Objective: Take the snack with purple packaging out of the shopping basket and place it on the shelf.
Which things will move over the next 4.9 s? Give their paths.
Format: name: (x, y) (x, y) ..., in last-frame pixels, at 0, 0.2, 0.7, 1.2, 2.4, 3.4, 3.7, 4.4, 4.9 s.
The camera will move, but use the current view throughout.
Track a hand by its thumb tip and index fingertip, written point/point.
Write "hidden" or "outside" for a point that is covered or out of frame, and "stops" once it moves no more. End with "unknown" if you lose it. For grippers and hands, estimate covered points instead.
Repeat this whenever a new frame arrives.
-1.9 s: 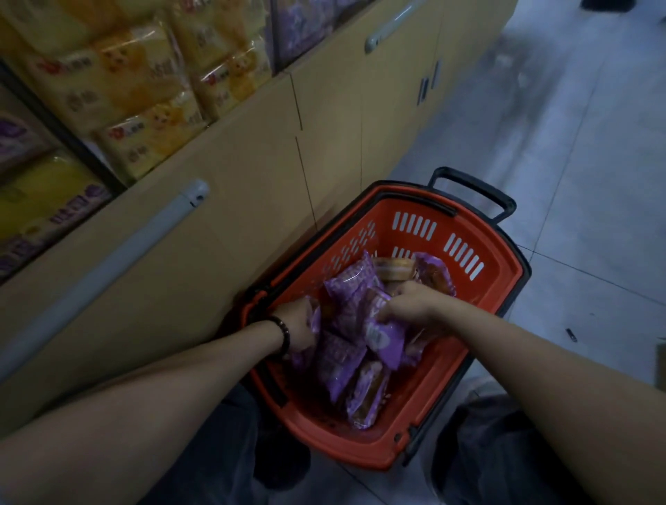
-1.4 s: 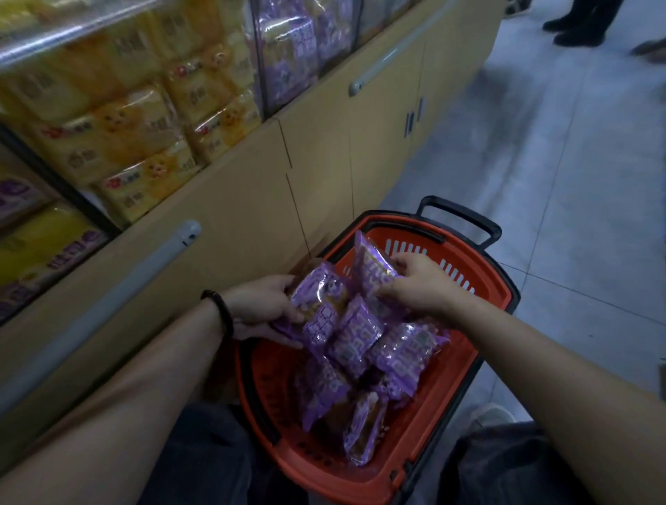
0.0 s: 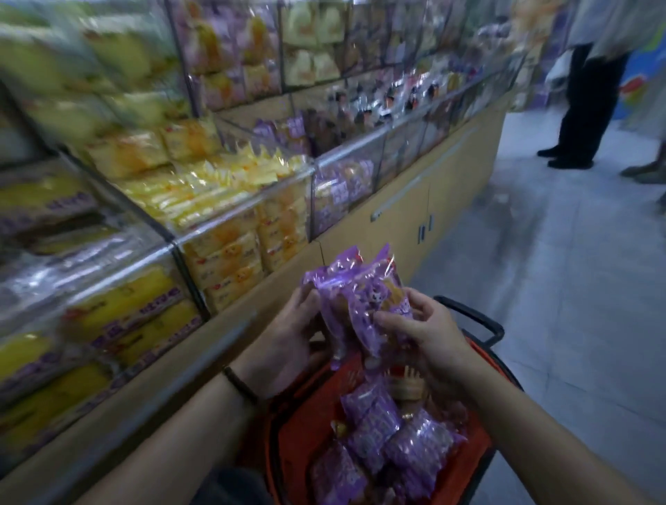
purple snack packet: (333, 292) (318, 287) (251, 101) (248, 51) (255, 84) (273, 122) (296, 111) hidden hidden
purple snack packet: (377, 302) (369, 267) outside (300, 73) (296, 104) (296, 104) hidden hidden hidden
purple snack packet: (373, 425) (373, 425) (373, 425) (373, 425) (373, 425) (373, 425) (373, 425) (373, 425) (370, 405)
left hand: (336, 294)/(342, 288) (326, 289)/(307, 272) (255, 101)/(250, 67) (242, 81)/(222, 54) (256, 82)/(229, 57) (261, 114)/(260, 110) (293, 100)/(294, 107) (363, 392)/(356, 387) (362, 444)/(353, 427)
right hand: (374, 322)/(375, 298) (375, 296)/(372, 263) (333, 65)/(322, 45) (316, 96)/(305, 75) (276, 96)/(264, 78) (285, 116)/(281, 105) (313, 123)/(314, 124) (387, 365)/(389, 361) (429, 457)/(405, 414)

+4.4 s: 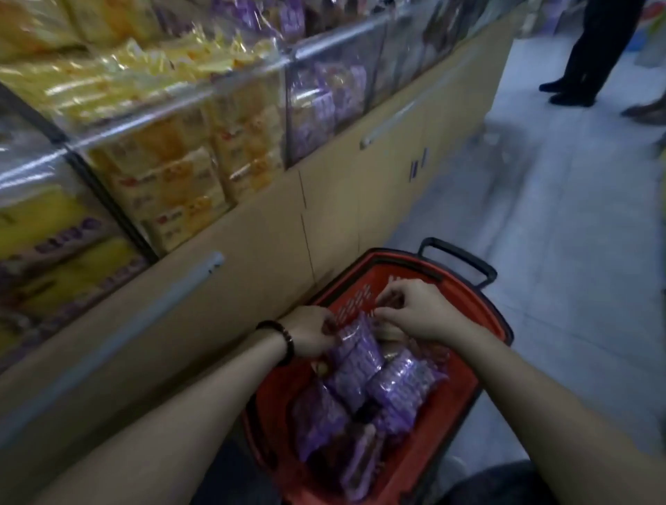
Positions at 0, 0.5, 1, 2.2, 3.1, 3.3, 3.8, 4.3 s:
purple snack packet: (356, 359) (353, 350) (361, 355) (335, 357) (298, 270) (299, 268) (317, 271) (312, 266)
purple snack packet: (404, 385) (404, 385) (388, 365) (363, 344) (328, 260) (339, 262) (377, 276) (392, 246)
left hand: (347, 339)/(339, 333) (344, 387)/(334, 370) (357, 374)/(349, 355) (328, 362)/(322, 345) (315, 286)/(333, 280) (321, 276)/(337, 270) (327, 274)/(328, 272) (314, 283)/(321, 274)
right hand: (375, 310)/(377, 306) (411, 397)/(389, 356) (397, 374)/(394, 350) (373, 372)/(370, 352) (338, 294)/(337, 282) (343, 289)/(368, 253) (386, 274)/(394, 269) (405, 261)/(398, 255)

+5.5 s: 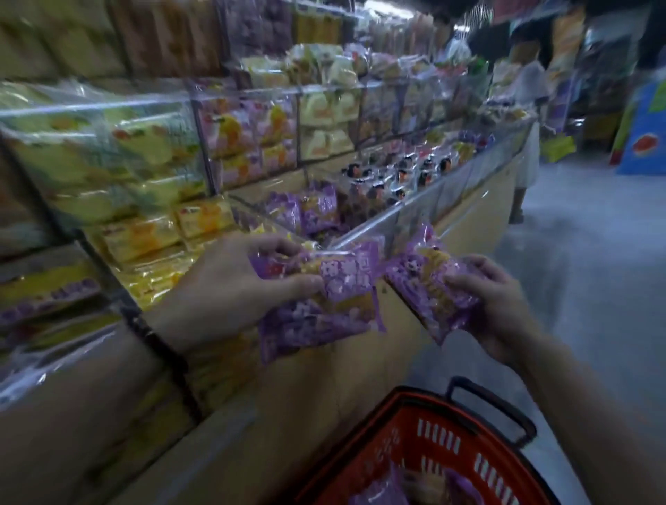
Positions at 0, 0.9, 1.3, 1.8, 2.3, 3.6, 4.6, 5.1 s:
purple snack packet: (321, 297) (270, 181) (273, 183) (295, 206) (299, 211) stops
purple snack packet: (429, 283) (328, 213) (334, 215) stops
purple snack packet: outside outside outside outside outside outside outside (334, 490)
purple snack packet: outside outside outside outside outside outside outside (408, 477)
left hand: (330, 286)/(312, 263) (268, 171)/(251, 163) (278, 176)/(260, 162) (236, 149)/(238, 157) (269, 173)/(265, 173) outside outside (329, 467)/(322, 464)
right hand: (440, 285)/(450, 268) (336, 201)/(326, 196) (292, 170)/(272, 136) (305, 206)/(298, 193) (305, 222)/(283, 190) outside outside (424, 471)/(417, 405)

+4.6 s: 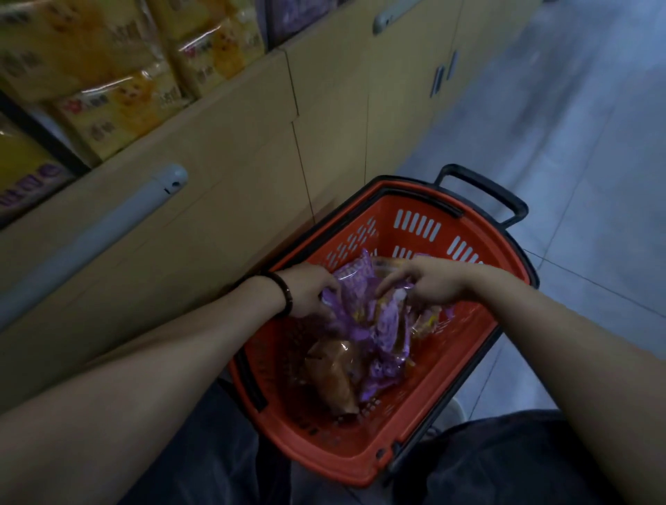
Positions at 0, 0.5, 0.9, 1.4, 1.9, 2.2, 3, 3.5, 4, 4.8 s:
purple snack packet: (338, 312) (299, 260) (309, 224) (332, 217) (342, 209) (356, 223) (333, 214) (330, 233) (304, 124) outside
purple snack packet: (390, 321) (391, 240) (396, 217) (424, 196) (415, 182) (411, 176) (422, 186) (418, 210) outside outside
left hand: (336, 316)/(336, 300) (296, 245)/(289, 243) (296, 237)/(311, 214) (317, 220)/(324, 213) (346, 214)/(351, 211) (342, 220)/(349, 211) (329, 214)/(334, 194) (327, 237)/(334, 214) (324, 102)/(307, 75) outside
right hand: (418, 296)/(382, 298) (405, 246)/(405, 184) (413, 238)/(399, 215) (439, 208)/(422, 200) (426, 188)/(397, 191) (419, 179)/(391, 183) (424, 190)/(417, 184) (417, 194)/(421, 191) outside outside

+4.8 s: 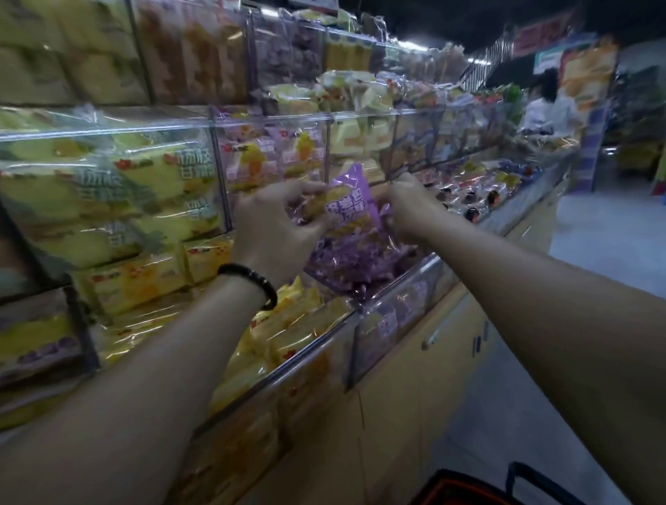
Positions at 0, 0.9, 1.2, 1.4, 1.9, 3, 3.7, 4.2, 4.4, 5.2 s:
purple snack packet: (338, 208) (344, 252) (342, 258) (345, 269) stops
purple snack packet: (383, 237) (398, 279) stops
left hand: (339, 212)/(327, 185) (334, 243)/(332, 239) (334, 260)/(333, 261) (338, 246)/(337, 242) (446, 401)/(447, 400) outside outside outside outside outside
right hand: (384, 229)/(373, 220) (342, 265)/(321, 242) (346, 274)/(330, 243) (361, 237)/(359, 232) (438, 390)/(438, 393) outside outside outside outside outside

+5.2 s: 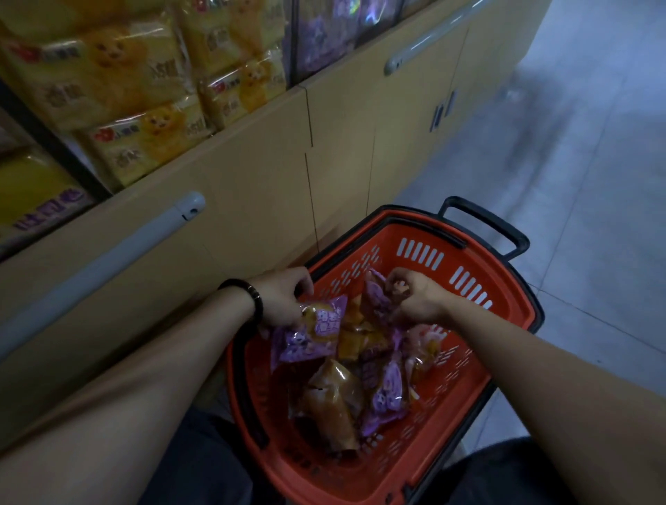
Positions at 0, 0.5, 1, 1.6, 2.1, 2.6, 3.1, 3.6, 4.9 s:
purple snack packet: (379, 296) (400, 281) (379, 252) (393, 273) outside outside outside outside outside
purple snack packet: (309, 331) (317, 313) (329, 275) (357, 296) outside outside outside outside outside
left hand: (297, 327)/(307, 299) (308, 314)/(311, 308) (355, 283)/(355, 272) (378, 301)/(355, 265) outside outside outside outside (387, 131)/(381, 126)
right hand: (393, 316)/(385, 290) (421, 310)/(403, 270) (369, 303)/(368, 267) (396, 282)/(377, 230) outside outside outside outside (419, 105)/(413, 109)

